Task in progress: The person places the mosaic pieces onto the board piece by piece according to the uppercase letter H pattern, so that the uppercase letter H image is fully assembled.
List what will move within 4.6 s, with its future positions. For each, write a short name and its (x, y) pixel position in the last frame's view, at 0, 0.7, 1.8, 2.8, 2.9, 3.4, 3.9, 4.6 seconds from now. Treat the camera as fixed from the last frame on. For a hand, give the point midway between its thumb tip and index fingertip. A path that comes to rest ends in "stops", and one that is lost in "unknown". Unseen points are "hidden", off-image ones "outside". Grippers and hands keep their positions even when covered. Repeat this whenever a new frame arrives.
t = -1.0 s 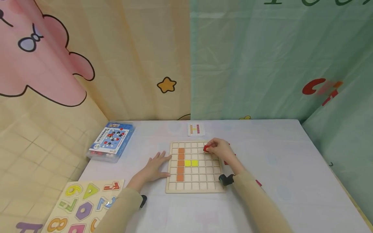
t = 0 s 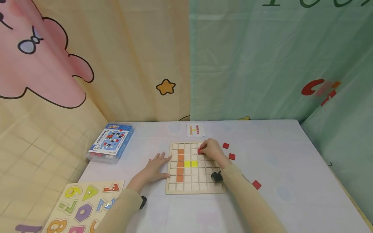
red square mosaic tile: (232, 157) (232, 157) (231, 157) (235, 157) (234, 155) (213, 150) (201, 156) (201, 157)
right hand: (199, 151) (217, 144) (231, 153) (235, 157) (233, 156) (213, 150) (200, 155) (198, 156)

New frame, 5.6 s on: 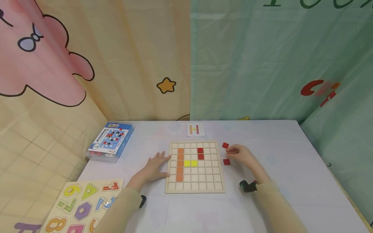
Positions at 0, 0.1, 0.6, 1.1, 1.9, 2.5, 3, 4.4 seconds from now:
red square mosaic tile: (227, 162) (227, 162) (227, 162) (226, 160) (227, 157) (210, 156) (202, 162) (201, 162)
right hand: (225, 154) (227, 155) (227, 158) (223, 162) (226, 159) (209, 156) (200, 161) (220, 164)

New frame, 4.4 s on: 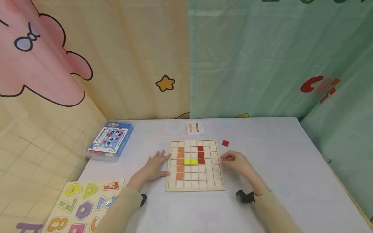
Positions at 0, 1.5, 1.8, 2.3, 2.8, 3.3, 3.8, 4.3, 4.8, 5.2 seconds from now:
red square mosaic tile: hidden (256, 180) (254, 180) (227, 167) (203, 163) (202, 167) stops
right hand: (221, 162) (254, 182) (253, 182) (226, 169) (202, 164) (201, 167) (200, 168) (208, 158) (229, 139) (227, 140)

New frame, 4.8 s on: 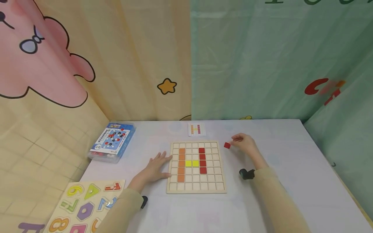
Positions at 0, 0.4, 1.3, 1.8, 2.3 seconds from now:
red square mosaic tile: (227, 146) (227, 146) (230, 145) (217, 160) hidden
right hand: (231, 141) (229, 142) (230, 147) (216, 161) unknown

